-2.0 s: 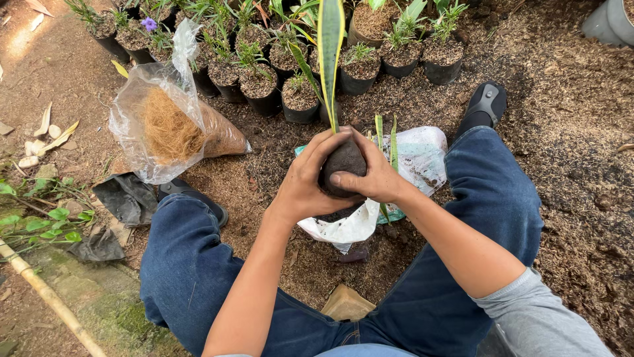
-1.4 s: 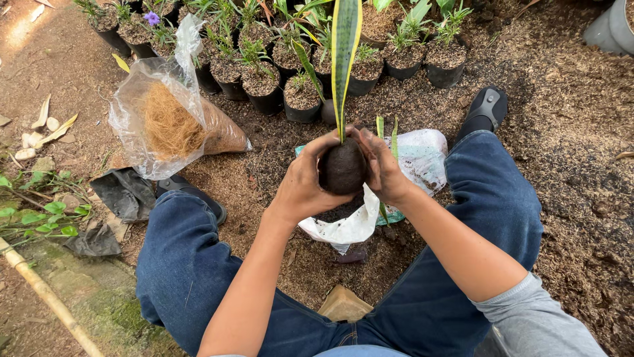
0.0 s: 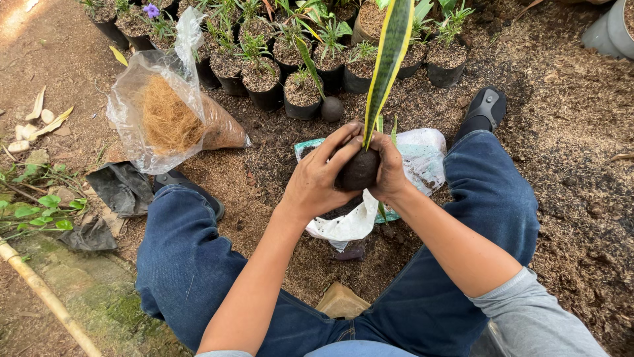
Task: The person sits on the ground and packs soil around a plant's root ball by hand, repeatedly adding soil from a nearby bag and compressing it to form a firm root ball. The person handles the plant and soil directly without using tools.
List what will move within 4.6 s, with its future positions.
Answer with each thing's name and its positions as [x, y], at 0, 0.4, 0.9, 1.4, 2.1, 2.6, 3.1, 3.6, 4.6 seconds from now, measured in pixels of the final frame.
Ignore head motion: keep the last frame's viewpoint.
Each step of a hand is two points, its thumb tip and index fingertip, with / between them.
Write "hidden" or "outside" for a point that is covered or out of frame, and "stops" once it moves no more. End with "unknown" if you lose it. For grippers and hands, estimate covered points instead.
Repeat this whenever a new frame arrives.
snake plant with soil root ball: [360, 167] [357, 166] [363, 171] [364, 177] [364, 162] [367, 157] [369, 158] [375, 162] [345, 135]
left hand: [361, 186]/[362, 138] [365, 187]/[351, 135] [360, 197]/[352, 150] [360, 206]/[354, 167] [369, 189]/[358, 143] [363, 179]/[363, 143] [367, 182]/[368, 147] [360, 183]/[371, 148] [350, 172]/[334, 114]
right hand: [373, 136]/[352, 137] [368, 136]/[347, 131] [361, 139]/[341, 155] [359, 144]/[339, 162] [371, 128]/[346, 139] [394, 120]/[353, 133] [401, 129]/[355, 136] [381, 132]/[360, 132] [352, 147]/[348, 107]

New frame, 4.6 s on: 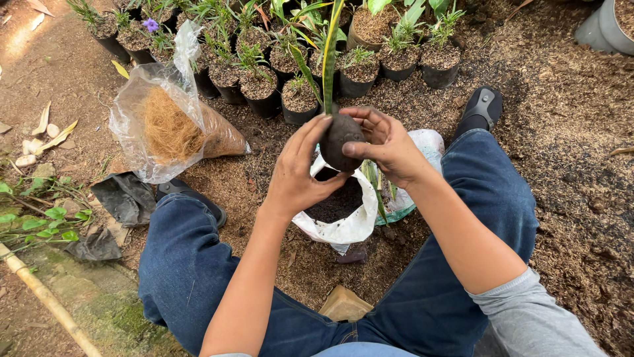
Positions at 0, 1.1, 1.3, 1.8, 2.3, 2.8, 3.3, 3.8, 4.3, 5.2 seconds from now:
snake plant with soil root ball: [341, 139] [334, 159] [336, 159] [338, 157] [338, 156] [337, 147] [319, 158] [303, 155] [307, 156] [318, 148]
left hand: [347, 174]/[329, 118] [301, 123]/[320, 117] [300, 127]/[321, 126] [303, 129]/[324, 121] [306, 133]/[323, 125] [296, 127]/[313, 110] [307, 132]/[313, 128] [289, 125]/[299, 127] [296, 128]/[306, 128] [303, 129]/[307, 114]
right hand: [348, 150]/[343, 111] [319, 177]/[325, 141] [318, 176]/[326, 142] [319, 172]/[328, 138] [320, 172]/[328, 139] [322, 164]/[326, 140] [352, 136]/[318, 133] [329, 171]/[318, 136] [328, 173]/[325, 146] [313, 183]/[329, 131]

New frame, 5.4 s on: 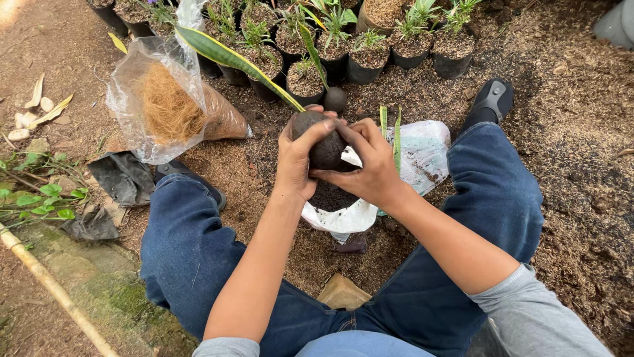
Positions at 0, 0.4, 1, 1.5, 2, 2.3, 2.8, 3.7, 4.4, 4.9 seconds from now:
snake plant with soil root ball: [321, 141] [316, 144] [292, 150] [300, 142] [323, 138] [333, 151] [326, 149] [328, 141] [328, 143] [337, 142]
left hand: [329, 126]/[321, 110] [320, 126]/[313, 108] [243, 125]/[284, 118] [293, 121]/[297, 109] [343, 138]/[336, 117] [352, 148]/[344, 133] [333, 139]/[328, 118] [347, 139]/[336, 99] [337, 133]/[328, 93] [299, 112]/[329, 90]
right hand: [319, 175]/[338, 124] [325, 179]/[339, 131] [303, 198]/[316, 166] [366, 136]/[346, 147] [360, 123]/[341, 125] [357, 126]/[352, 139] [375, 115]/[342, 105] [355, 121]/[343, 97] [362, 125]/[337, 95] [363, 124]/[343, 111]

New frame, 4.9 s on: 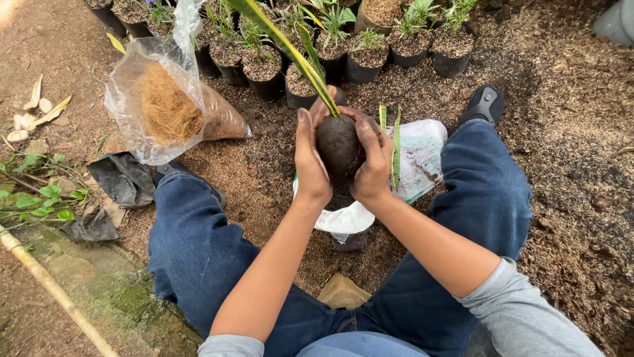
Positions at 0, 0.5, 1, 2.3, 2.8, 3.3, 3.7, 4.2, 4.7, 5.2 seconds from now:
snake plant with soil root ball: [337, 142] [345, 145] [338, 149] [340, 144] [353, 132] [380, 134] [374, 130] [366, 129] [351, 139] [345, 146]
left hand: [299, 112]/[328, 90] [336, 125]/[352, 110] [355, 139]/[358, 131] [296, 107]/[309, 101] [336, 111]/[331, 85] [371, 117]/[381, 100] [365, 113]/[372, 96] [328, 115]/[353, 94] [323, 123]/[339, 98] [326, 121]/[351, 105]
right hand: [363, 124]/[342, 112] [371, 113]/[340, 112] [369, 124]/[340, 129] [352, 113]/[336, 118] [373, 114]/[347, 106] [399, 111]/[381, 122] [388, 106]/[373, 109] [349, 121]/[356, 115] [340, 129]/[344, 123] [361, 120]/[353, 123]

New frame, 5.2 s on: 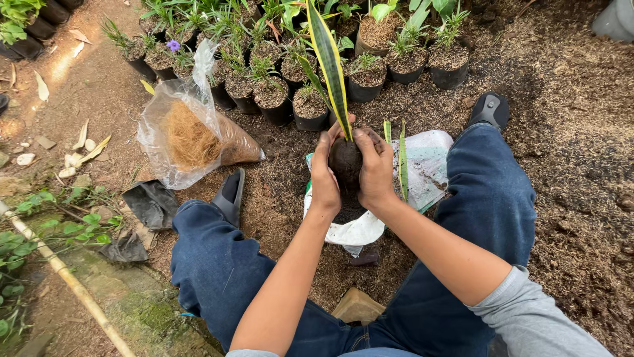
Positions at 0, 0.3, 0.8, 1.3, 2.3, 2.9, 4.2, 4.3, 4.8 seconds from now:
snake plant with soil root ball: [346, 159] [346, 162] [345, 162] [341, 159] [311, 151] [316, 152] [345, 156] [346, 155] [352, 147]
left hand: [326, 136]/[348, 120] [336, 142]/[345, 126] [314, 143]/[348, 134] [360, 151]/[349, 139] [282, 131]/[301, 126] [285, 126]/[312, 122] [342, 137]/[346, 139] [332, 133]/[339, 133] [327, 131]/[328, 115]
right hand: [359, 133]/[351, 137] [354, 138]/[346, 143] [346, 147]/[350, 144] [392, 132]/[356, 113] [326, 195]/[335, 190] [338, 188]/[336, 188] [375, 118]/[344, 107] [383, 119]/[342, 109] [369, 111]/[340, 118]

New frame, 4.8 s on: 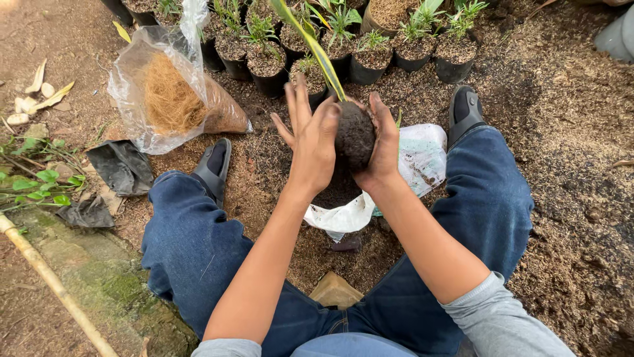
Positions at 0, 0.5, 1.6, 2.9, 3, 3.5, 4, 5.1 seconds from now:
snake plant with soil root ball: [354, 134] [331, 136] [329, 135] [331, 138] [331, 136] [354, 138] [354, 143] [341, 143]
left hand: [331, 113]/[331, 95] [322, 112]/[331, 99] [295, 100]/[327, 104] [301, 110]/[327, 108] [302, 110]/[326, 104] [332, 121]/[344, 86] [336, 135]/[351, 113] [319, 116]/[338, 97]
right hand: [377, 98]/[344, 101] [358, 133]/[346, 83] [345, 164]/[340, 96] [326, 168]/[327, 110] [347, 155]/[333, 100] [355, 121]/[345, 106] [348, 142]/[335, 118] [371, 110]/[344, 113]

